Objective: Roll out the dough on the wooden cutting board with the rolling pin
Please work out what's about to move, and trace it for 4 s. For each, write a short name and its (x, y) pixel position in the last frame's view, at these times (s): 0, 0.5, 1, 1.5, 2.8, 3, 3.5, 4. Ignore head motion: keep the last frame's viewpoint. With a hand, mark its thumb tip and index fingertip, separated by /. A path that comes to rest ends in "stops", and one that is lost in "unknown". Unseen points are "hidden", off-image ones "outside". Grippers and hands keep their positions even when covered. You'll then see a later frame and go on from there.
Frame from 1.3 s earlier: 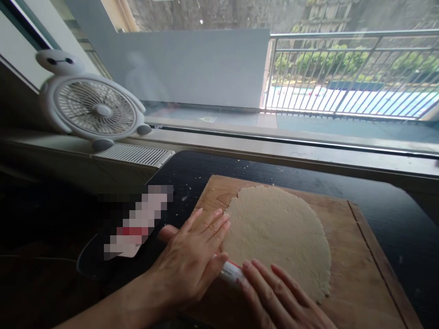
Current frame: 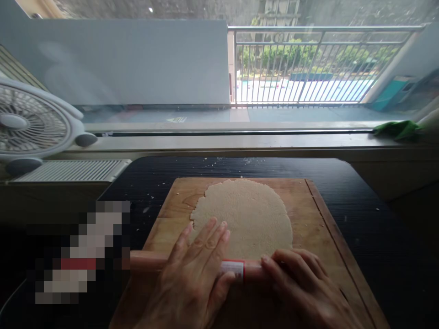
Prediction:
wooden rolling pin with red label: (223, 269) (222, 278) (223, 271) (233, 249) (249, 225) (252, 211) (250, 213) (228, 202)
left hand: (229, 273)/(232, 233) (227, 293)/(233, 251) (231, 279)/(238, 243) (241, 246)/(243, 215) (281, 226)/(282, 205) (284, 202)/(281, 189) (247, 216)/(254, 201) (221, 213)/(227, 196)
right hand: (282, 293)/(266, 260) (282, 295)/(269, 272) (280, 290)/(270, 266) (287, 278)/(275, 254) (313, 259)/(306, 241) (310, 238)/(306, 231) (314, 242)/(303, 235) (260, 180)/(259, 169)

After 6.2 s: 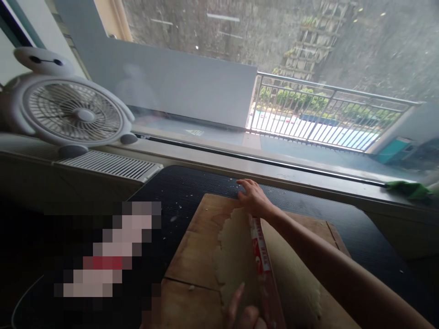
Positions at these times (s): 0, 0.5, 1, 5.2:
wooden rolling pin with red label: (261, 256) (256, 255) (272, 259) (252, 313)
right hand: (240, 192)/(236, 181) (225, 195)/(222, 180) (230, 201)/(230, 184) unknown

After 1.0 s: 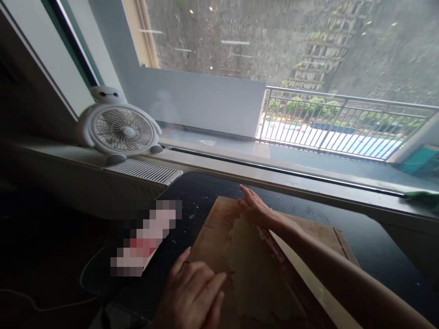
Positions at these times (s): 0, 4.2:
wooden rolling pin with red label: (278, 254) (258, 294)
left hand: (221, 290)/(232, 279) (240, 301)/(247, 258)

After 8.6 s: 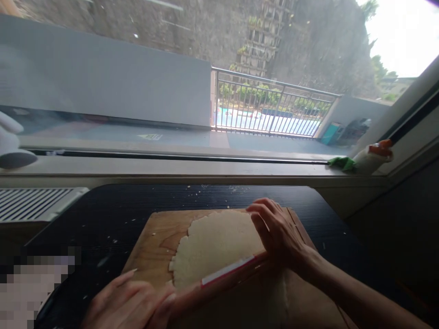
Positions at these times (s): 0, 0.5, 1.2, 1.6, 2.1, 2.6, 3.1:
wooden rolling pin with red label: (223, 277) (213, 261) (198, 251) (187, 250) (198, 261) (199, 272) (181, 299)
right hand: (254, 218)/(246, 213) (229, 198)/(226, 200) (216, 211)/(210, 206) (193, 202)/(190, 205) (200, 214)/(195, 211) (199, 223)/(188, 218) (164, 236)/(159, 209)

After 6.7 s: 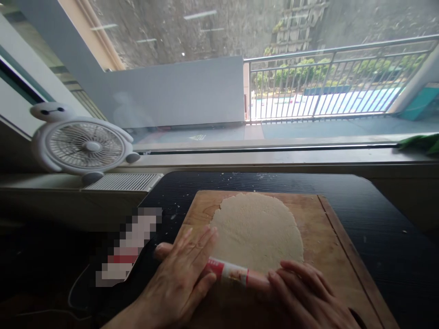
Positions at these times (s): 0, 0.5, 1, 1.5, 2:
wooden rolling pin with red label: (226, 271) (234, 261) (241, 236) (248, 222) (249, 240)
left hand: (213, 273)/(220, 236) (228, 247)/(232, 217) (242, 210)/(243, 193) (252, 193)/(248, 181) (246, 231)/(249, 205)

